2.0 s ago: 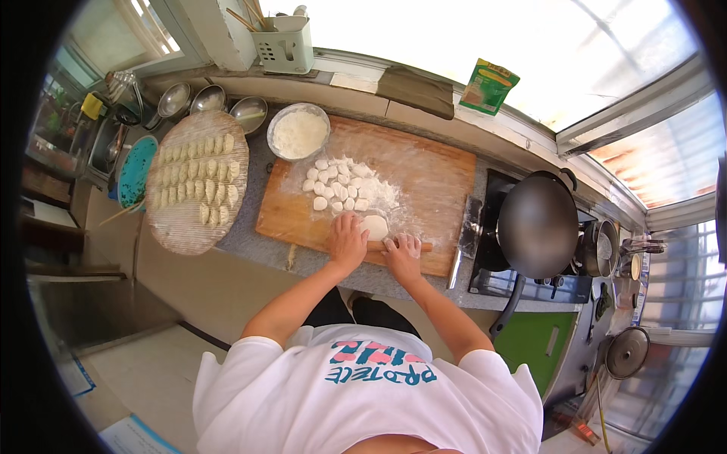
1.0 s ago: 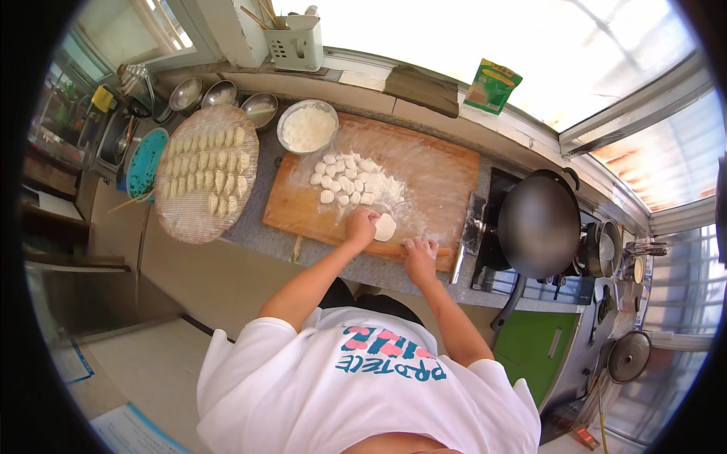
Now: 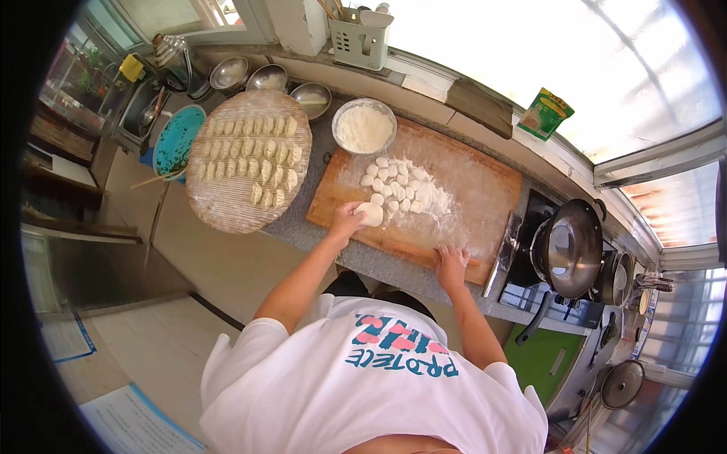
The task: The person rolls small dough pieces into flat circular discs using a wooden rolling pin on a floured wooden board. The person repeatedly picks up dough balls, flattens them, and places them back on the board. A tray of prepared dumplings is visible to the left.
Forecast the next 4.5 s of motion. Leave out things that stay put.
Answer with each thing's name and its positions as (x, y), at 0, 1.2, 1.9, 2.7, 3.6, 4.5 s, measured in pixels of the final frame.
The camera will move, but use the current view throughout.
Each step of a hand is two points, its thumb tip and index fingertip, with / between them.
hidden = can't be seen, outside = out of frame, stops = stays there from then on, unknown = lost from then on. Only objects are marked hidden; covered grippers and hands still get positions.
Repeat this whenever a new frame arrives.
wooden rolling pin: (429, 257) (418, 247) (421, 256) (414, 258) (414, 258) (421, 257)
round white dough piece: (369, 215) (342, 210) stops
left hand: (364, 215)/(364, 205) (395, 211)/(399, 206) (404, 255)/(403, 239) (392, 258)/(393, 246) (392, 258)/(394, 245) (400, 256)/(401, 242)
right hand: (437, 261)/(437, 249) (425, 257)/(427, 243) (435, 224)/(442, 203) (425, 239)/(429, 210) (446, 219)/(457, 197) (427, 224)/(423, 219)

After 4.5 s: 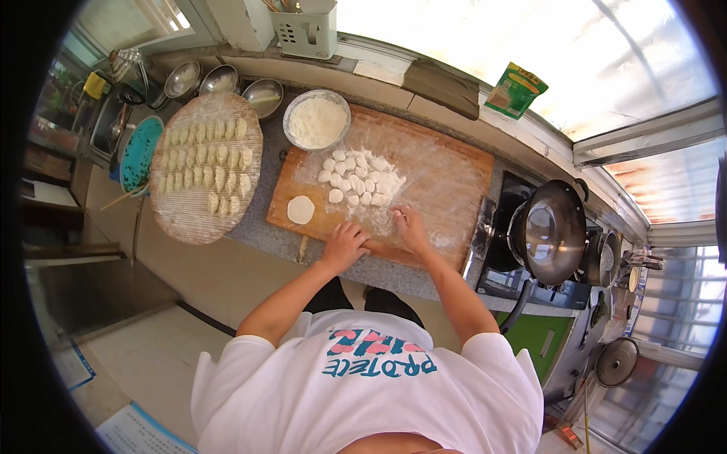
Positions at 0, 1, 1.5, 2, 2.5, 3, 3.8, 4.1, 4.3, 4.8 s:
wooden rolling pin: (389, 251) (403, 255) (412, 261) (415, 253) (414, 239) (412, 237) (411, 227) (413, 235) (411, 226) (411, 227)
round white dough piece: hidden (369, 214) (372, 217) (375, 220) (378, 223) stops
left hand: (367, 251)/(367, 238) (377, 221)/(373, 216) (405, 232)/(412, 204) (400, 221)/(401, 197) (377, 226)/(375, 220) stops
right hand: (392, 216)/(389, 211) (403, 263)/(403, 248) (400, 269)/(398, 254) (408, 261)/(406, 247) (410, 248)/(405, 237) (386, 236)/(398, 208) (387, 218)/(399, 191) (389, 233)/(399, 205) (386, 222)/(399, 193) (385, 222)/(399, 192)

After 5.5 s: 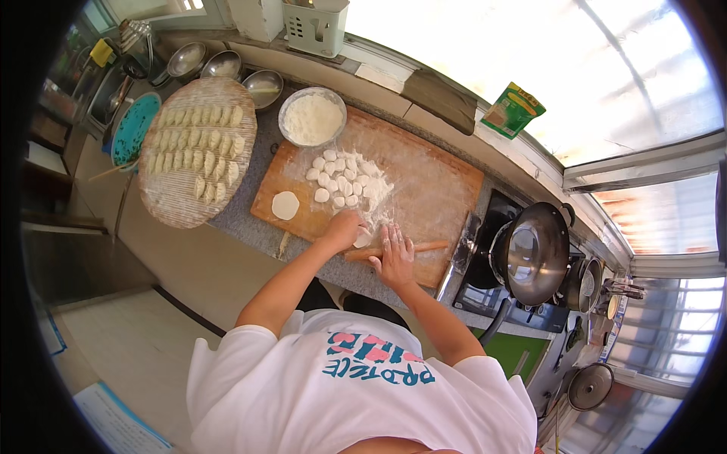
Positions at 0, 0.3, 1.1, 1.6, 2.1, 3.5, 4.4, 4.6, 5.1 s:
right hand: (368, 253)/(386, 223) (369, 231)/(388, 202) (368, 251)/(384, 220) (367, 258)/(385, 226) (367, 261)/(384, 229) (366, 246)/(386, 213) (366, 235)/(386, 203) (365, 255)/(385, 222) (366, 248)/(385, 215)

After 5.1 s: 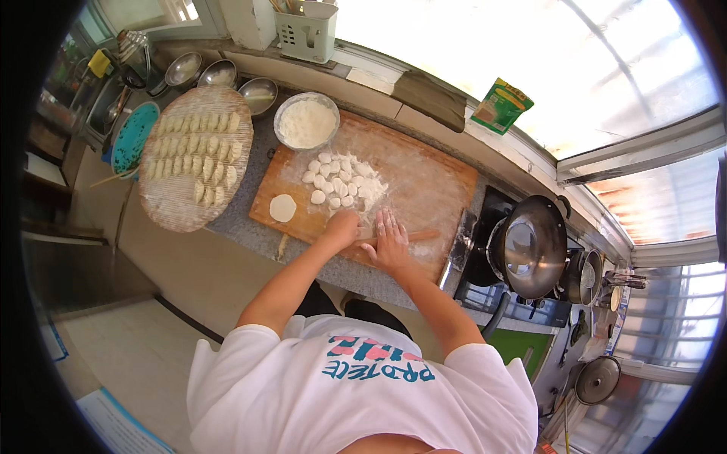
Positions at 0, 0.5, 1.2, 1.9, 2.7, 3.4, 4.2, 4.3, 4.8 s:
wooden rolling pin: (389, 239) (389, 238) (389, 254) (387, 246) (388, 242) (389, 249) (388, 238) (387, 251) (390, 252)
right hand: (363, 248)/(381, 215) (363, 239)/(382, 207) (366, 268)/(383, 235) (364, 253)/(382, 222) (362, 249)/(380, 214) (365, 258)/(383, 226) (363, 240)/(380, 208) (366, 260)/(378, 229) (375, 264)/(378, 244)

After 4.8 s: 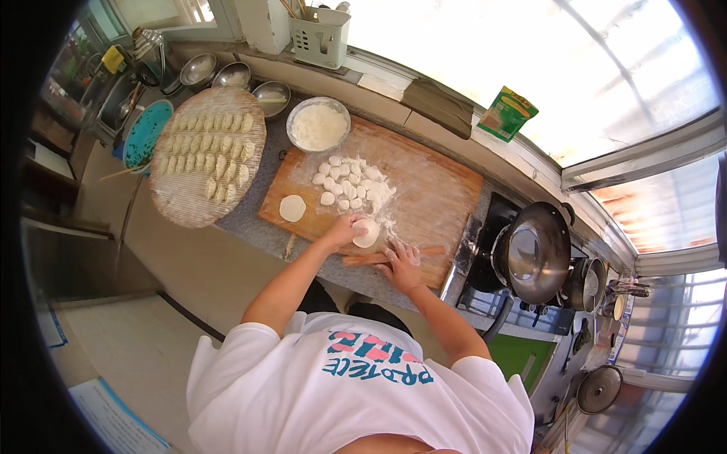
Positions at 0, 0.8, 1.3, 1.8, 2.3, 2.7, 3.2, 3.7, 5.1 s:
wooden rolling pin: (394, 255) (394, 251) (394, 253) (395, 252) (402, 255) (403, 258) (401, 260) (402, 255) (403, 237)
round white dough piece: (365, 232) (307, 218) (303, 209) stops
round white dough piece: hidden hidden hidden (347, 212) (373, 223) (373, 224) (374, 226) stops
left hand: (365, 232)/(367, 224) (304, 217)/(304, 205) (308, 211)/(308, 201) (349, 213)/(344, 210) (378, 225)/(375, 220) (403, 233)/(408, 206) (405, 232)/(409, 198) (377, 229)/(375, 222) (371, 231)/(372, 226)
right hand: (379, 267)/(383, 247) (380, 260)/(384, 243) (379, 262)/(384, 244) (379, 261)/(383, 248) (387, 264)/(392, 251) (380, 269)/(389, 249) (382, 270)/(387, 250) (388, 265)/(386, 250) (377, 231)/(392, 206)

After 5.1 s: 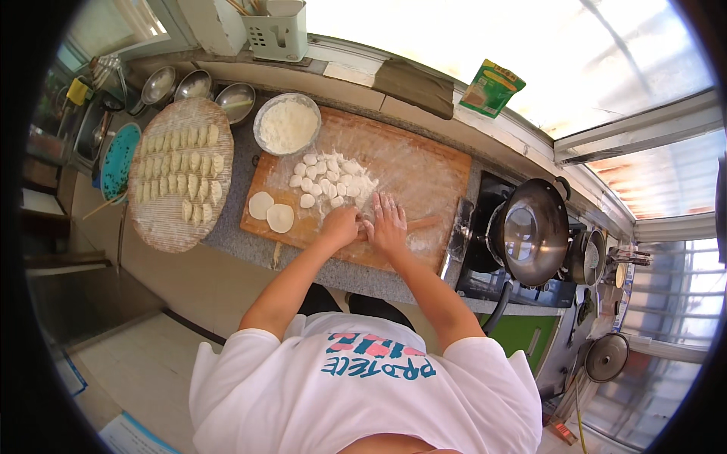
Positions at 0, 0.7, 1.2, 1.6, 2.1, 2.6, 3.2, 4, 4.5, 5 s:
wooden rolling pin: (392, 229) (392, 244) (391, 246) (392, 244) (391, 241) (389, 239) (390, 245) (388, 227) stops
round white dough piece: (362, 225) (363, 237) (361, 237) (361, 237) (362, 235) (360, 234) (357, 239) (359, 223) stops
right hand: (365, 226)/(377, 198) (368, 253)/(379, 222) (366, 256)/(379, 223) (365, 256)/(380, 224) (363, 251)/(378, 218) (362, 248)/(377, 215) (363, 258)/(378, 224) (357, 228)/(375, 194) stops

